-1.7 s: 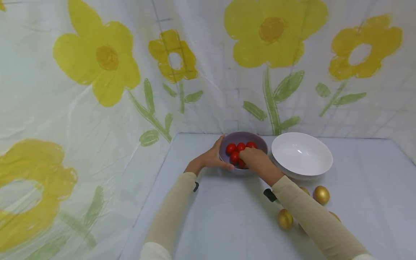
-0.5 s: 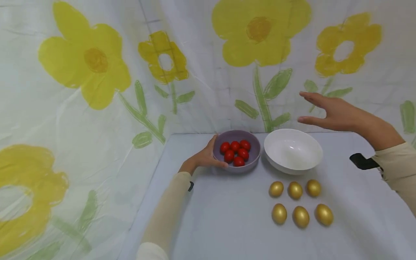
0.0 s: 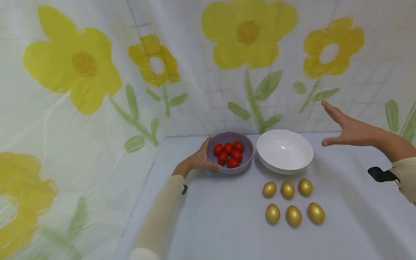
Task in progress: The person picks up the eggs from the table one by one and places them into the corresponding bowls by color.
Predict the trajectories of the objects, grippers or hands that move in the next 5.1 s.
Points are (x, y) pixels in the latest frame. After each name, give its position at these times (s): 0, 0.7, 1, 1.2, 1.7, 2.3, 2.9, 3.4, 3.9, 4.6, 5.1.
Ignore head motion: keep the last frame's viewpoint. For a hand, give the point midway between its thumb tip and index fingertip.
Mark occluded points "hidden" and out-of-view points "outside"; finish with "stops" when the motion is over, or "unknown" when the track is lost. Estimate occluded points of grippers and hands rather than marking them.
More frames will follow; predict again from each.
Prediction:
golden egg: (269, 189) (269, 189) (269, 189) (269, 189) (269, 189) (269, 189) (269, 189) (269, 188) (270, 190) (282, 151) (279, 148)
left hand: (214, 151) (214, 152) (214, 152) (213, 152) (217, 149) (270, 182) (271, 190) (271, 190) (271, 191) (284, 154) (279, 148)
right hand: (320, 123) (302, 150) stops

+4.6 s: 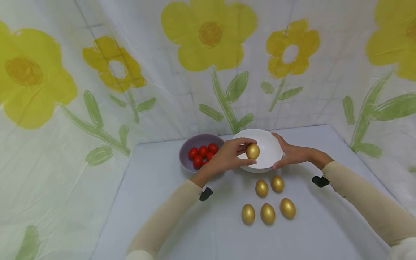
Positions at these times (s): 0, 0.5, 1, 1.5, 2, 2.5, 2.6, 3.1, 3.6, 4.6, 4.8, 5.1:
left hand: (254, 154) (251, 148) (248, 149) (245, 151) (246, 153) (248, 152) (249, 151) (250, 144) (255, 171) (252, 213) stops

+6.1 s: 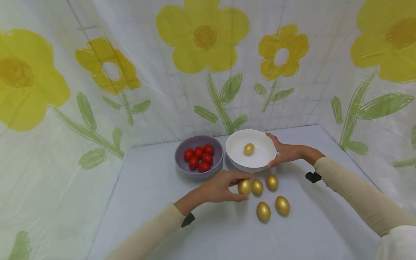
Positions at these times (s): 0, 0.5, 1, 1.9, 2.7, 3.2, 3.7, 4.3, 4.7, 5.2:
golden egg: (244, 187) (245, 151) (243, 150) (249, 152) stops
golden egg: (263, 212) (263, 212) (263, 212) (263, 212) (263, 212) (263, 212) (263, 212) (263, 211) (265, 210) (257, 164)
left hand: (249, 187) (247, 152) (243, 150) (247, 152) (252, 135) (268, 171) (266, 208) (266, 210) (267, 210) (258, 165)

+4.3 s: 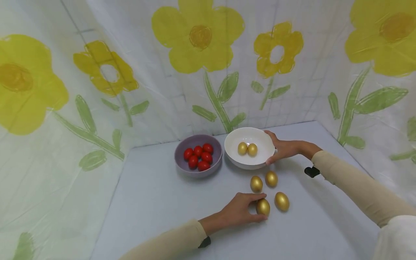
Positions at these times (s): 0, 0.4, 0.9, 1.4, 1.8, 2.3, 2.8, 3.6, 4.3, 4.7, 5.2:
golden egg: (263, 208) (264, 206) (255, 161) (239, 135) (237, 144) (239, 147) (240, 148) hidden hidden (238, 146) (238, 146)
left hand: (265, 207) (266, 206) (256, 162) (240, 136) (235, 144) (235, 148) (237, 147) (249, 137) (271, 150) (268, 173) (256, 183)

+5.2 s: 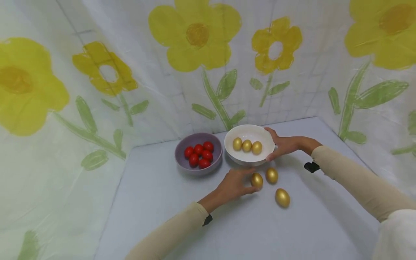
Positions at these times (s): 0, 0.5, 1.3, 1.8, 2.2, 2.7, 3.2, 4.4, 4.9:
golden egg: (257, 181) (257, 180) (261, 178) (245, 151) (239, 146) (240, 149) (242, 151) stops
left hand: (255, 180) (256, 180) (259, 182) (245, 153) (239, 147) (239, 149) (241, 152) (253, 133) (287, 171)

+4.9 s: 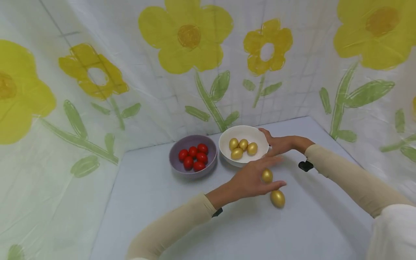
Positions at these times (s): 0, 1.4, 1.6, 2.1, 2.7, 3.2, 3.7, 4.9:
golden egg: (278, 198) (278, 197) (279, 195) (264, 163) (232, 144) (235, 144) hidden (232, 152)
left hand: (281, 171) (281, 200) (282, 197) (266, 165) (230, 146) (229, 147) (230, 147) (258, 175)

